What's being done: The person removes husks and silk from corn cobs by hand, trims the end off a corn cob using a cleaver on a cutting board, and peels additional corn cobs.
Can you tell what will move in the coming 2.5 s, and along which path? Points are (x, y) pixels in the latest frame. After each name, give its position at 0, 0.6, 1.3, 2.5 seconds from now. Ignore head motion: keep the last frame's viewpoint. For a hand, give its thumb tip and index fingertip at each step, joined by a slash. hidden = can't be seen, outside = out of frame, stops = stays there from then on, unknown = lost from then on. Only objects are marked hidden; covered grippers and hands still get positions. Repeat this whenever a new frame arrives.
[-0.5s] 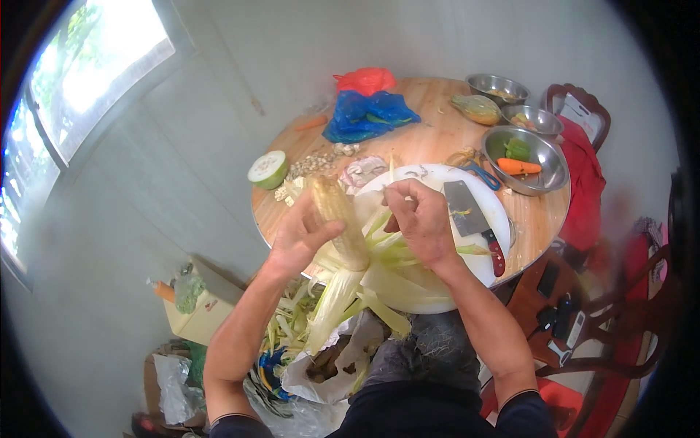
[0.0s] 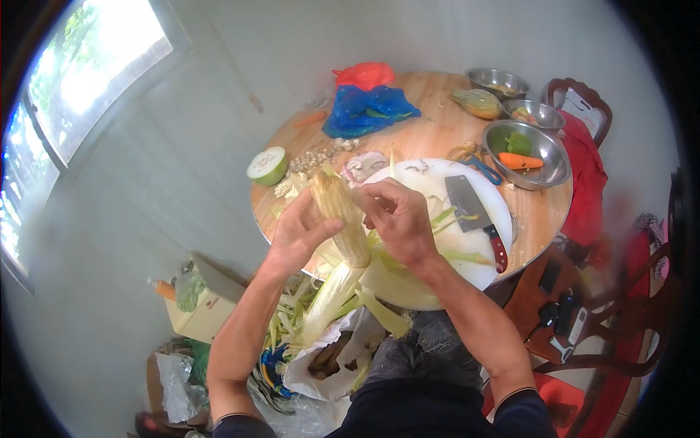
partly husked corn cob: (342, 221) (331, 220) stops
left hand: (343, 223)/(335, 185) (321, 205)/(323, 181) (305, 179)/(315, 178) (319, 199)/(316, 197)
right hand: (360, 197)/(358, 194) (385, 200)/(382, 200) (391, 278)/(390, 284) (383, 297)/(381, 297)

